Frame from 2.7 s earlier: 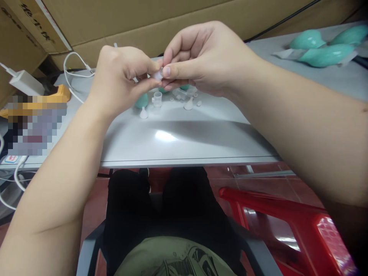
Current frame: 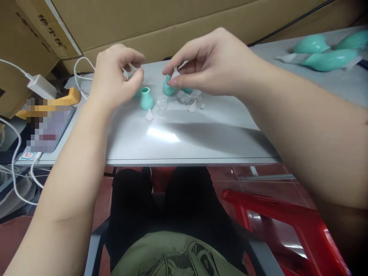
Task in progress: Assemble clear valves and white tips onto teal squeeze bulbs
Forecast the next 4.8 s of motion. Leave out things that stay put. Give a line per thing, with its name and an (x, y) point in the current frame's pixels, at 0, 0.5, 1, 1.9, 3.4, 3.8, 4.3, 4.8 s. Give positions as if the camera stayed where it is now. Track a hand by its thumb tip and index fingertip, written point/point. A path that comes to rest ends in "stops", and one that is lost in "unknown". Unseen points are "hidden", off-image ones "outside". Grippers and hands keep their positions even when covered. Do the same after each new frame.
white cone tip: (175, 74) (178, 95) (179, 100) (179, 108) stops
teal squeeze bulb: (147, 100) (147, 100) (147, 99) (153, 98) (153, 89) (155, 89) (155, 86) (153, 84)
clear plastic valve: (162, 103) (162, 103) (162, 103) (165, 83) (167, 82) (167, 80) (166, 77) (164, 76)
left hand: (144, 67)/(142, 65) (148, 49)/(134, 51) (156, 102)/(149, 93) (159, 102)/(160, 96) (163, 94)/(155, 96) (165, 93)/(157, 96) (165, 91)/(157, 92) (165, 88)/(155, 93)
right hand: (169, 86)/(163, 75) (175, 104)/(175, 95) (170, 112)/(168, 100) (168, 81)/(164, 77) (166, 87)/(165, 84) (166, 85)/(164, 86) (164, 79)/(163, 82) (159, 75)/(172, 74)

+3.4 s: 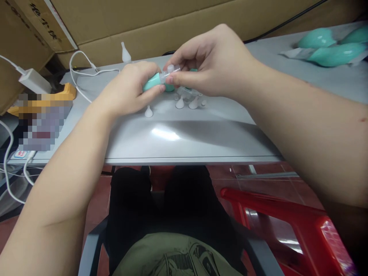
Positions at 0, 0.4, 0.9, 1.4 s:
clear plastic valve: (167, 74) (167, 73) (166, 69) (164, 67)
right hand: (166, 81)/(165, 77) (165, 79)/(164, 80) (164, 71)/(162, 75) (158, 67)/(172, 66)

